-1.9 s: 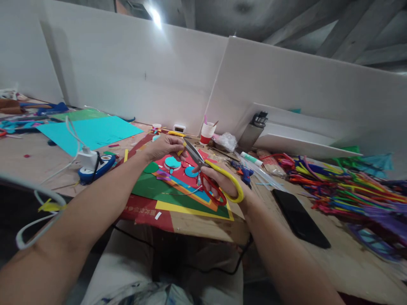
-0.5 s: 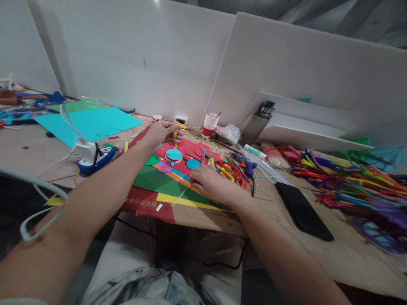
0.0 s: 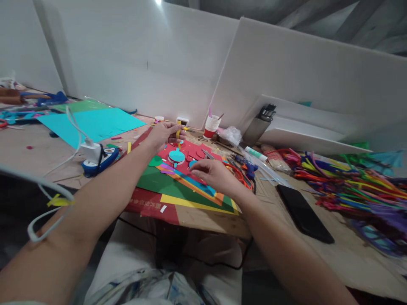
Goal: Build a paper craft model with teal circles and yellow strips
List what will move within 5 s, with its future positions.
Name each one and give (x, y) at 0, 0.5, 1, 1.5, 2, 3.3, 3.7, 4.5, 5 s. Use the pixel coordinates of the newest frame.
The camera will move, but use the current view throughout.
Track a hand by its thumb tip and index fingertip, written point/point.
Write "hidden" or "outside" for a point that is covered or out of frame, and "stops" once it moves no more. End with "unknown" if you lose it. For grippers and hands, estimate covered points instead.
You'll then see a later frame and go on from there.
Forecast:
short yellow paper strip: (179, 135) (188, 142) (195, 145) (192, 150) (194, 152) (202, 147) (203, 147) (204, 151) (199, 148)
left hand: (182, 125)/(183, 128) (193, 132)/(194, 138) (199, 138)/(197, 142) (194, 139)/(191, 143) (196, 144)/(195, 147) (206, 148)/(200, 154) (208, 147)/(203, 156) (208, 150)/(204, 157) (201, 141)/(198, 147)
right hand: (192, 171)/(189, 173) (202, 144)/(200, 143) (192, 155)/(196, 163) (198, 153)/(195, 155) (195, 158)/(189, 160) (199, 153)/(207, 148) (201, 153)/(208, 147) (200, 153)/(207, 147) (201, 149)/(208, 143)

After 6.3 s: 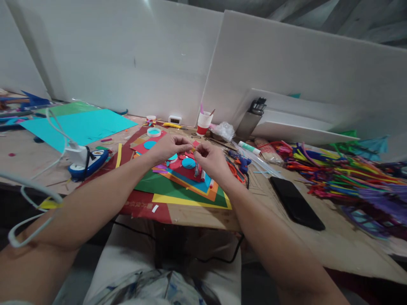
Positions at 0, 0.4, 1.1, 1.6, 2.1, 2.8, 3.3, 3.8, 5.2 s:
yellow and red handled scissors: hidden (215, 165) (210, 162) (216, 142) (224, 138) (200, 152) (200, 152) (197, 151) (223, 134)
short yellow paper strip: (193, 148) (190, 142) (188, 144) (190, 146) (188, 142) (174, 119) (178, 123) (179, 122) (192, 133)
left hand: (194, 147)/(192, 150) (189, 139)/(186, 142) (185, 140)/(184, 143) (187, 143)/(185, 147) (189, 140)/(184, 143) (170, 119)/(171, 120) (173, 123)/(175, 124) (174, 123)/(174, 124) (187, 129)/(185, 134)
right hand: (195, 153)/(195, 156) (214, 140)/(213, 143) (214, 165)/(216, 162) (218, 152)/(216, 139) (212, 140)/(211, 136) (193, 154)/(196, 161) (193, 153)/(197, 168) (190, 153)/(194, 169) (205, 138)/(213, 131)

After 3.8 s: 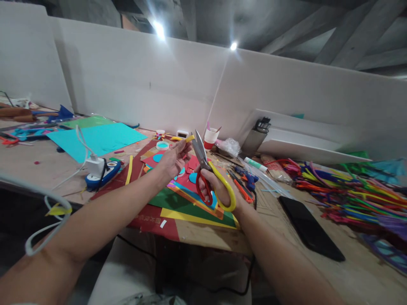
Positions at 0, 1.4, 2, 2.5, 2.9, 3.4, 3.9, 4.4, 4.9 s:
yellow and red handled scissors: (208, 168) (234, 153) (235, 154) (220, 157) (230, 153) (225, 157) (224, 161) (214, 168) (213, 168)
short yellow paper strip: (190, 138) (202, 149) (210, 159) (208, 166) (206, 162) (208, 167) (200, 150) (195, 148) (195, 148)
left hand: (186, 139)/(185, 140) (198, 146)/(196, 150) (207, 155)/(206, 160) (209, 171)/(211, 172) (205, 163)/(203, 168) (207, 169)/(200, 175) (202, 151)/(199, 156) (199, 148)/(197, 149) (197, 148)/(197, 150)
right hand: (201, 169)/(204, 184) (216, 156)/(223, 149) (218, 159)/(225, 150) (207, 167)/(212, 154) (214, 165)/(218, 150) (210, 168)/(213, 153) (212, 165)/(214, 157) (206, 173)/(205, 172) (205, 173)/(207, 175)

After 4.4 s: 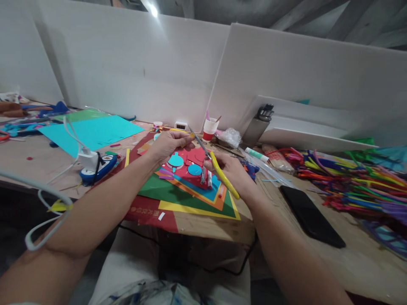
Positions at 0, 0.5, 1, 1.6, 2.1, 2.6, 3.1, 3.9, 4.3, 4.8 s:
yellow and red handled scissors: (212, 158) (211, 159) (211, 158) (221, 144) (217, 149) (210, 161) (215, 153) (210, 152) (227, 148) (231, 148)
short yellow paper strip: (192, 138) (191, 138) (191, 137) (203, 158) (196, 142) (192, 141) (194, 145) (203, 162) (202, 151) (205, 148)
left hand: (196, 138)/(195, 140) (194, 138)/(194, 141) (195, 138)/(193, 142) (204, 155)/(201, 160) (199, 145)/(195, 150) (192, 145)/(192, 145) (196, 149)/(194, 151) (206, 166)/(201, 169) (207, 152)/(204, 154) (207, 148)/(205, 150)
right hand: (203, 164)/(203, 164) (203, 164)/(205, 166) (202, 164)/(204, 168) (207, 155)/(212, 143) (207, 157)/(208, 149) (202, 165)/(208, 170) (205, 158)/(206, 157) (203, 164)/(205, 149) (211, 153)/(217, 145) (213, 151)/(220, 140)

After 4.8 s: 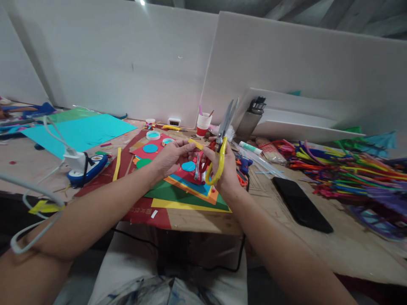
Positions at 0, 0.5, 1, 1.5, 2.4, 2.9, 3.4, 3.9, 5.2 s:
yellow and red handled scissors: (221, 142) (217, 141) (201, 156) (200, 159) stops
short yellow paper strip: (196, 144) (193, 143) (172, 129) stops
left hand: (197, 144)/(196, 146) (194, 142)/(191, 146) (171, 128)/(170, 127) stops
right hand: (204, 146)/(211, 135) (203, 143)/(207, 140) (193, 161)/(201, 166) (194, 161)/(204, 171) stops

